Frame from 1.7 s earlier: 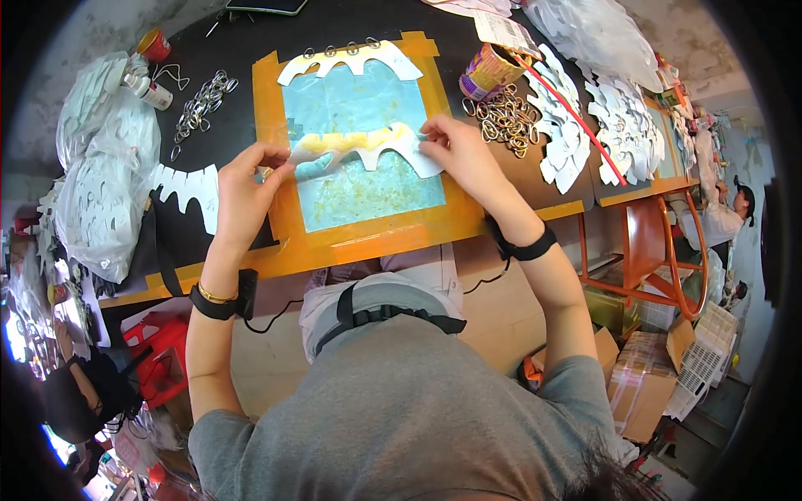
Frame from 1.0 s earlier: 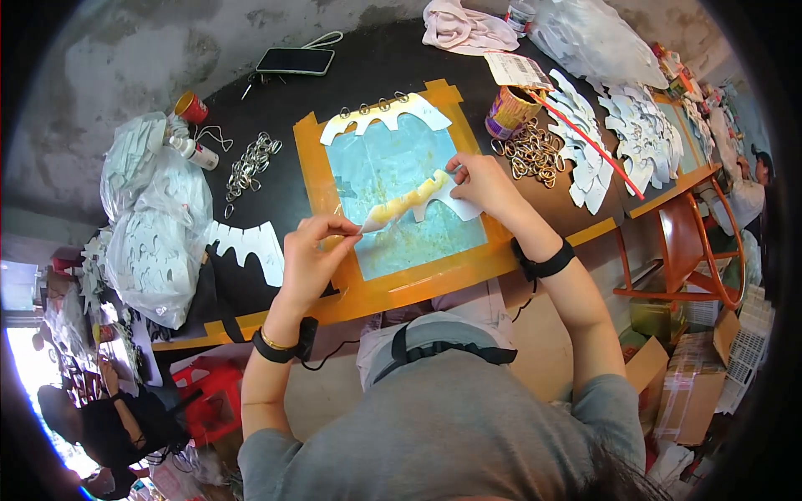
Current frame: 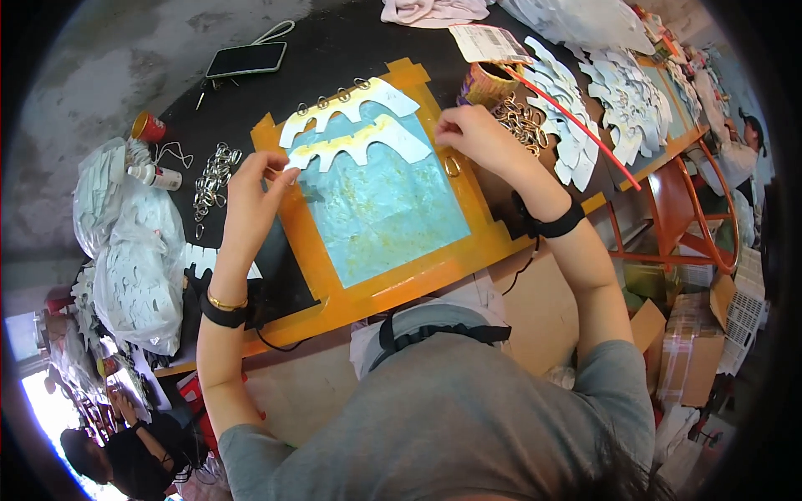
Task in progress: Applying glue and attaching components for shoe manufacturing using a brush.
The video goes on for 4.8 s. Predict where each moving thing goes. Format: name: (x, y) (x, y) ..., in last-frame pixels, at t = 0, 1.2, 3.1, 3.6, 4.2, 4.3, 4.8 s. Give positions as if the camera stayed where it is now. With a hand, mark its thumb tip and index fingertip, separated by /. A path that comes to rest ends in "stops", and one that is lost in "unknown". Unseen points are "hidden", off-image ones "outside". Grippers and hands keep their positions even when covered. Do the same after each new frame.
oval metal ring: (451, 165) (376, 121) hidden (370, 121) stops
oval metal ring: hidden hidden hidden hidden (479, 166) (413, 130) (360, 131)
left hand: (295, 173)/(286, 163) (402, 175)/(391, 148) (377, 166)/(374, 140) (339, 194)/(341, 175) (334, 205)/(333, 188) (349, 192)/(349, 174) (341, 168)/(347, 147)
right hand: (434, 139)/(439, 131) (366, 112)/(365, 111) (376, 125)/(383, 121) (543, 137)/(545, 126) (478, 155)/(476, 152) (413, 130)/(412, 128) (351, 121)/(353, 119)

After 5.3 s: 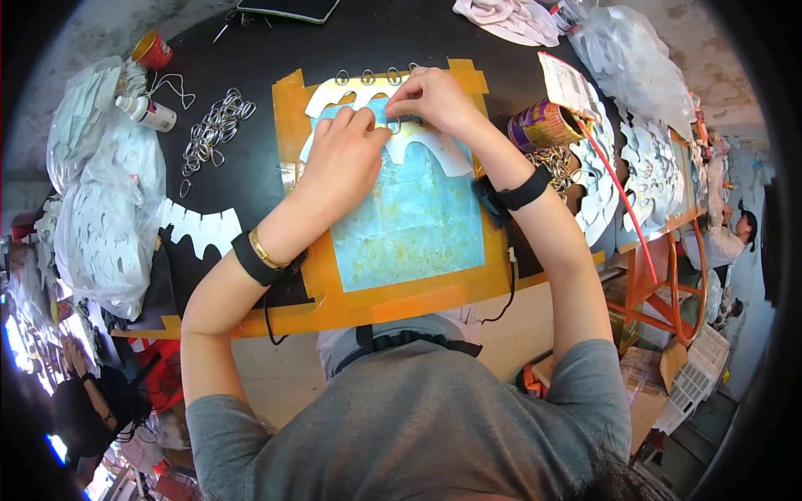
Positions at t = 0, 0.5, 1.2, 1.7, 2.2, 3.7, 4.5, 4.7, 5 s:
oval metal ring: hidden hidden hidden (249, 102) (285, 83) (368, 121) stops
left hand: (372, 152)/(387, 135) (375, 153)/(390, 138) (377, 151)/(392, 137) (251, 108)/(250, 91) (278, 87)/(277, 87) (355, 173)/(359, 154) stops
right hand: (390, 113)/(389, 106) (391, 115)/(389, 105) (387, 112)/(396, 103) (384, 137)/(392, 136) (355, 75)/(351, 73) (364, 111)/(364, 109) stops

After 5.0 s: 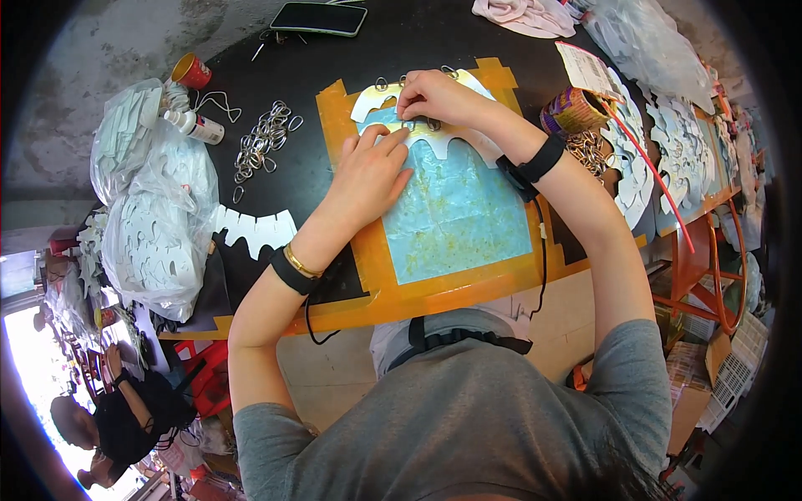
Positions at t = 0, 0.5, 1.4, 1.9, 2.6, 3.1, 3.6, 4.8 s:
oval metal ring: hidden hidden (277, 151) (329, 106) (384, 110) (386, 119) (388, 122) hidden
left hand: (407, 172)/(404, 152) (400, 168)/(400, 148) (273, 161)/(270, 149) (323, 108)/(322, 102) (366, 148)/(365, 141) (360, 148)/(373, 128) (364, 155)/(382, 135) (364, 154)/(374, 122)
right hand: (403, 118)/(400, 114) (403, 114)/(402, 108) (398, 87)/(401, 85) (368, 91)/(364, 86) (381, 98)/(377, 97) (382, 112)/(382, 109) (383, 117)/(381, 112) (399, 88)/(398, 81)

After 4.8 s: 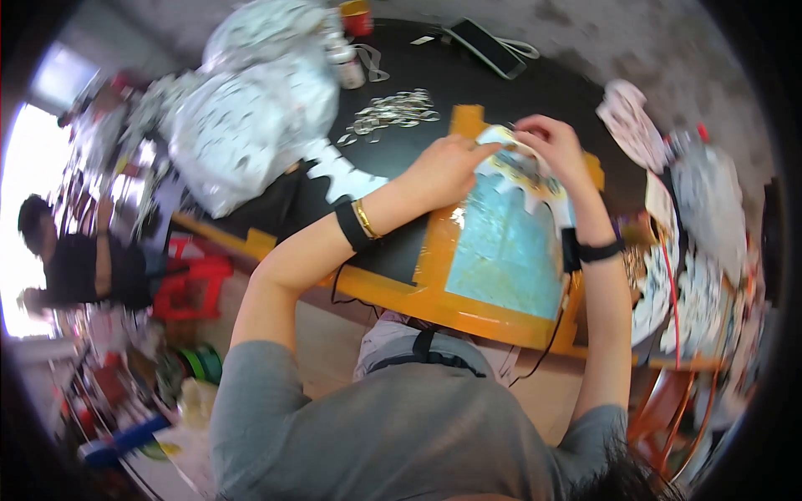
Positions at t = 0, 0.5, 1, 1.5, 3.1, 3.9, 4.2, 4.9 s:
left hand: (465, 171)/(486, 151) (333, 173)/(339, 151) (332, 167)/(347, 157) (352, 199)/(359, 187) (359, 313)/(355, 308) (311, 143)/(304, 134) (303, 138)/(303, 130) (304, 148)/(299, 136)
right hand: (516, 136)/(517, 131) (480, 183)/(480, 181) (454, 267)/(454, 260) (492, 336)/(490, 329) (450, 310)/(452, 291) (457, 350)/(455, 328) (451, 349)/(449, 325) (451, 356)/(449, 332)

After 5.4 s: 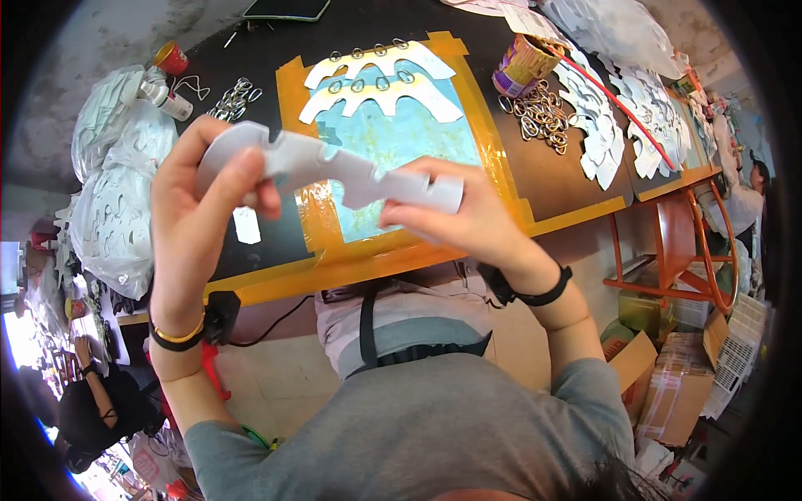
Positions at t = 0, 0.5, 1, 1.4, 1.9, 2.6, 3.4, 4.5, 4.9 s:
white scalloped shoe piece: (345, 169) (393, 170) stops
red-handled glue brush: (619, 105) (619, 105) (616, 91) (574, 5) (632, 45) (646, 65) (612, 93) (645, 131) (643, 105)
left hand: (257, 161)/(259, 158) (335, 176)/(329, 154) (379, 270)/(382, 244) (387, 278)/(390, 253) (390, 278)/(391, 254) (431, 232)/(441, 213) (373, 272)/(376, 248) (364, 269)/(365, 243) (359, 273)/(360, 247)
right hand: (392, 224)/(378, 166) (446, 173)/(444, 138) (587, 82)/(590, 63) (551, 21)/(550, 25) (604, 38)/(590, 39) (643, 58)/(624, 55) (628, 101)/(616, 93) (621, 116)/(627, 103) (642, 106)/(634, 100)

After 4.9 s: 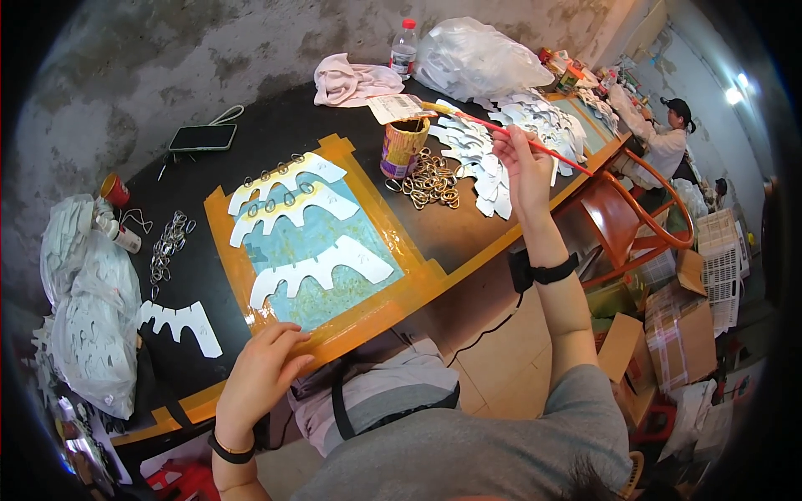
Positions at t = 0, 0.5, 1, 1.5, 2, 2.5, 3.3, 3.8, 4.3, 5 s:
red-handled glue brush: (508, 133) (489, 135) (486, 160) (516, 140) (479, 136) (362, 251) (335, 265) (337, 263) (339, 258) (340, 254)
left hand: (309, 361)/(304, 340) (308, 363)/(303, 342) (309, 364)/(303, 343) (309, 365)/(302, 343) (302, 365)/(297, 345) (275, 334)/(268, 293) (312, 349)/(284, 303) unknown
right hand: (512, 132)/(505, 130) (500, 142)/(490, 134) (486, 159)/(474, 154) (494, 135)/(494, 127) (502, 140)/(486, 132) (367, 246)/(369, 243) (342, 264)/(345, 255) (342, 259)/(347, 255) (342, 252)/(347, 250) (339, 249)/(344, 250)

